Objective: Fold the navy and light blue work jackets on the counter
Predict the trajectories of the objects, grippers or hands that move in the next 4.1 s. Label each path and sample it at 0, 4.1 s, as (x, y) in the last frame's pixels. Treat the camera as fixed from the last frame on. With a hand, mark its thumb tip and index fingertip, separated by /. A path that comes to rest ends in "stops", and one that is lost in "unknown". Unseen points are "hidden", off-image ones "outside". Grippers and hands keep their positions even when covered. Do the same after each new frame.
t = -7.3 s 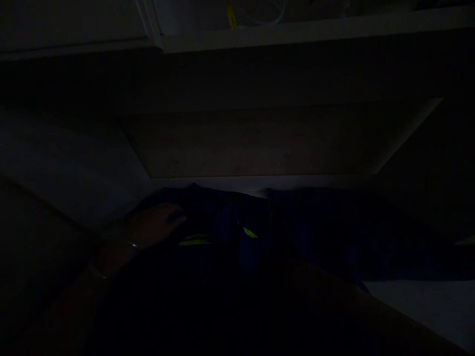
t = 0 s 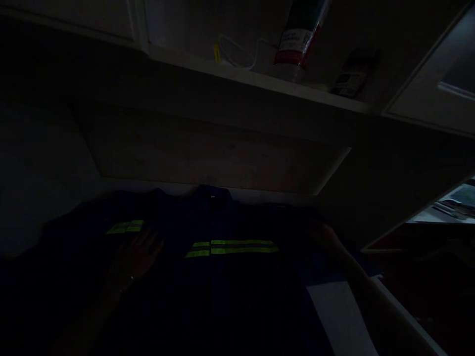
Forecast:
left hand: (148, 255)/(162, 243) (102, 295)/(99, 288)
right hand: (303, 223)/(301, 223) (295, 253)/(290, 253)

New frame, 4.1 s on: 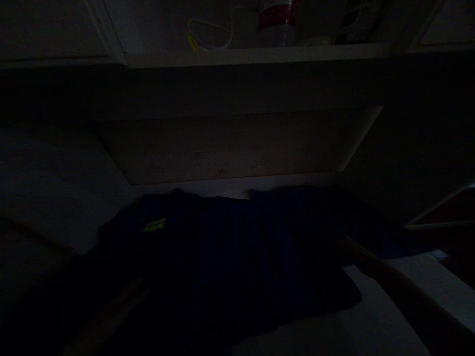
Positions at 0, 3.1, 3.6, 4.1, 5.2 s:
navy work jacket with reflective stripes: (249, 269) (298, 231) stops
navy work jacket with reflective stripes: (126, 259) (165, 304) (164, 304) (163, 306) (235, 296)
right hand: (319, 235)/(314, 236) (223, 219)/(226, 204) (225, 219)/(235, 204) (207, 210)/(230, 187) (309, 196)/(313, 185)

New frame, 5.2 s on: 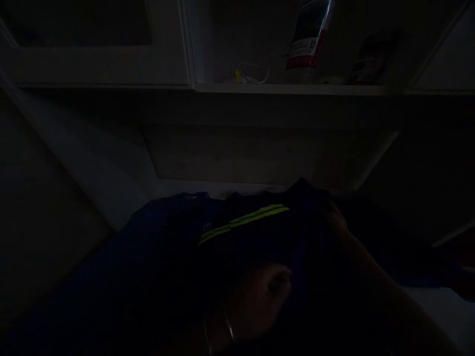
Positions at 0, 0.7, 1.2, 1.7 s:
navy work jacket with reflective stripes: (249, 272) (249, 276) (237, 278) (238, 275)
left hand: (286, 283)/(289, 273) (202, 257)/(199, 241) (134, 258)/(136, 257) (169, 243)/(174, 239)

